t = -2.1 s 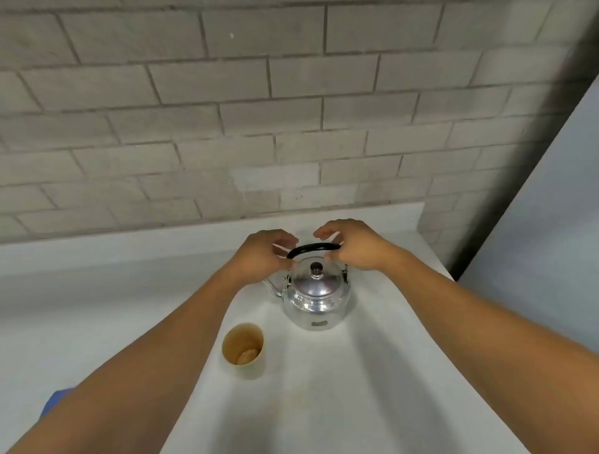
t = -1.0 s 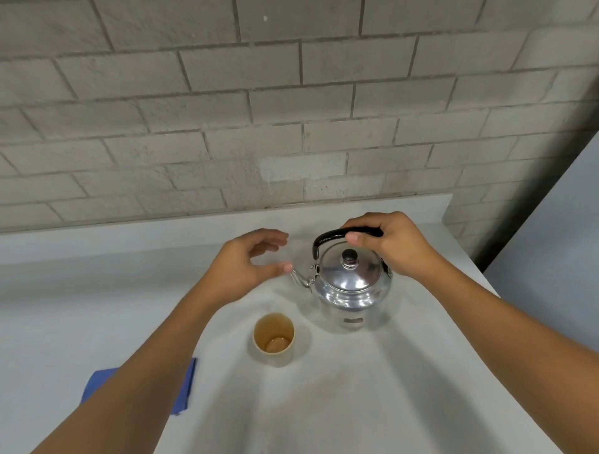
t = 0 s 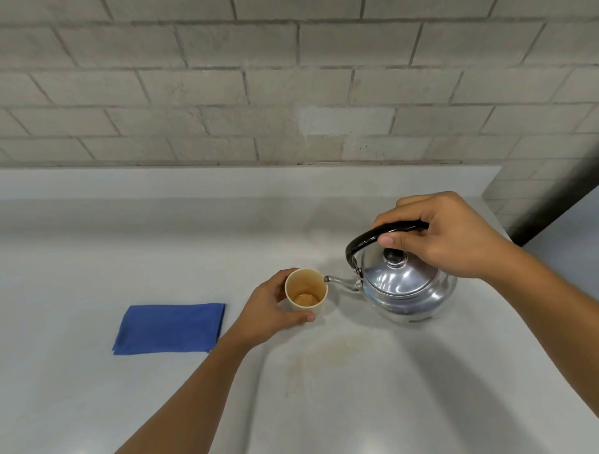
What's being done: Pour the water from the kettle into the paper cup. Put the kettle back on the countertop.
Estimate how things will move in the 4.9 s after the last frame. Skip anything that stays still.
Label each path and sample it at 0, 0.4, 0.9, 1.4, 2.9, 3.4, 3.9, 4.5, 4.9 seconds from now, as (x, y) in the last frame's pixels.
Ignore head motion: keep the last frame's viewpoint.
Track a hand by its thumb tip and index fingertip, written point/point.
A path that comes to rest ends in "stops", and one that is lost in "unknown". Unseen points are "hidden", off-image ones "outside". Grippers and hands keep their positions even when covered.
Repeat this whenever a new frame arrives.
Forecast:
silver kettle with black handle: (405, 279) (412, 270) (417, 271) (419, 275) (421, 267) (411, 290) (410, 263) (384, 241) (379, 250)
left hand: (317, 317)/(305, 272) (316, 316)/(305, 272) (316, 317)/(304, 272) (317, 318)/(305, 273) (316, 318)/(304, 273) (316, 318)/(304, 274) (296, 275)/(284, 219) (363, 208)/(368, 186) (357, 220)/(361, 204)
right hand: (382, 241)/(373, 232) (373, 240)/(364, 237) (371, 245)/(364, 244) (367, 247)/(360, 245) (364, 241)/(360, 238) (393, 246)/(387, 237) (413, 215)/(408, 205) (398, 198)/(390, 191) (391, 210)/(384, 204)

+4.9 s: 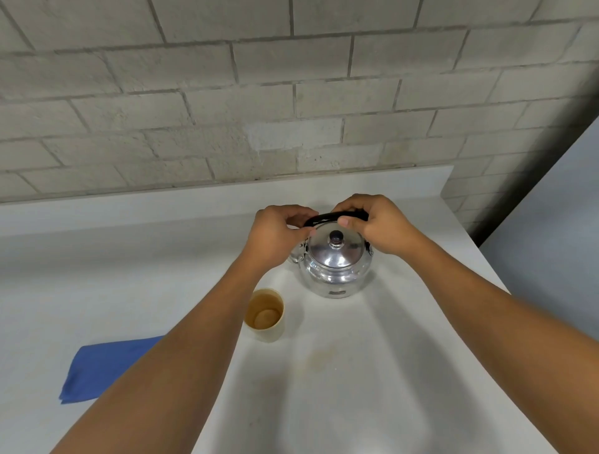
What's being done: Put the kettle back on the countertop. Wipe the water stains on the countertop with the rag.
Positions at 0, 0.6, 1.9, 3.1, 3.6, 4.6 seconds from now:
blue folded rag: (109, 368) (109, 368) (118, 372) (143, 411) (272, 450) (331, 449)
left hand: (310, 233)/(313, 217) (311, 232)/(314, 216) (99, 354)/(116, 335) (118, 393)/(120, 387) (233, 441)/(239, 429) (213, 438)/(202, 376)
right hand: (341, 221)/(333, 216) (341, 220)/(333, 215) (161, 340)/(167, 325) (201, 381)/(202, 373) (318, 410)/(327, 394) (309, 445)/(362, 400)

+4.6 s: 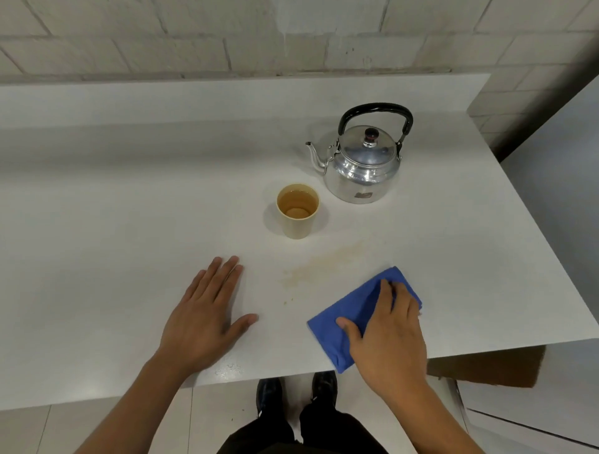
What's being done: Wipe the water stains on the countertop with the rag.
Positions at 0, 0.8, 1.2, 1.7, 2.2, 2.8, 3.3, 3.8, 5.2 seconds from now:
blue folded rag: (363, 316) (355, 297) (373, 266) (361, 299) (292, 314) (283, 295) (357, 299) (312, 299) (273, 326)
left hand: (253, 311)/(236, 264) (252, 311)/(236, 263) (253, 330)/(234, 267) (253, 331)/(234, 267) (253, 332)/(232, 267) (240, 339)/(221, 272) (240, 339)/(221, 274) (241, 339)/(222, 273) (229, 322)/(226, 323)
right hand: (342, 316)/(388, 283) (349, 307)/(342, 275) (361, 267)/(362, 241) (356, 306)/(348, 277) (290, 327)/(271, 299) (273, 302)/(266, 271) (365, 309)/(344, 283) (307, 310)/(297, 279) (312, 326)/(307, 316)

